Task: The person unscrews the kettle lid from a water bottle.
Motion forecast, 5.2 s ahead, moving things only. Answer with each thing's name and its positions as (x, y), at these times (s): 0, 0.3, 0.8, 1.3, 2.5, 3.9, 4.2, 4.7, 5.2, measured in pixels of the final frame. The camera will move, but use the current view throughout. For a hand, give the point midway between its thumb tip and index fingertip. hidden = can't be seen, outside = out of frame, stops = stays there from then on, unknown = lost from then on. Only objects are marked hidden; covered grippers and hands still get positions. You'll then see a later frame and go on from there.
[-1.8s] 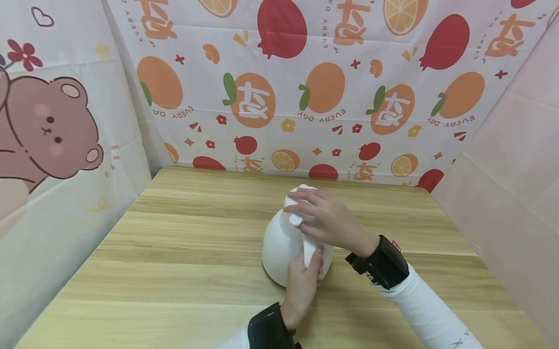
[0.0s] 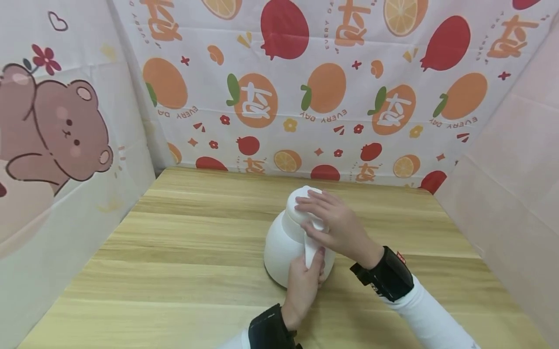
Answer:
white kettle lid: (307, 205) (307, 204) (307, 202) (306, 200) (318, 193) (357, 210) (358, 215) (362, 224) (365, 232)
right hand: (285, 219) (291, 219) (303, 213) (287, 210) (301, 196) (348, 202) (351, 207) (356, 215) (360, 220)

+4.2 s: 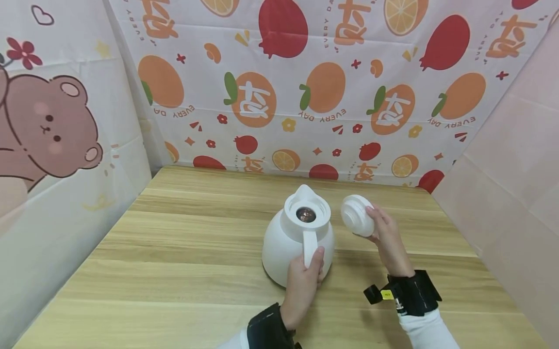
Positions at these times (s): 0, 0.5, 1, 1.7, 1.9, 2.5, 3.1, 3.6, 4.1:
white kettle lid: (358, 215) (362, 224) (365, 232) (362, 242) (362, 244) (361, 249) (361, 252) stops
right hand: (351, 207) (355, 215) (360, 220) (359, 232) (358, 233) (359, 240) (358, 241) (362, 242) (363, 245)

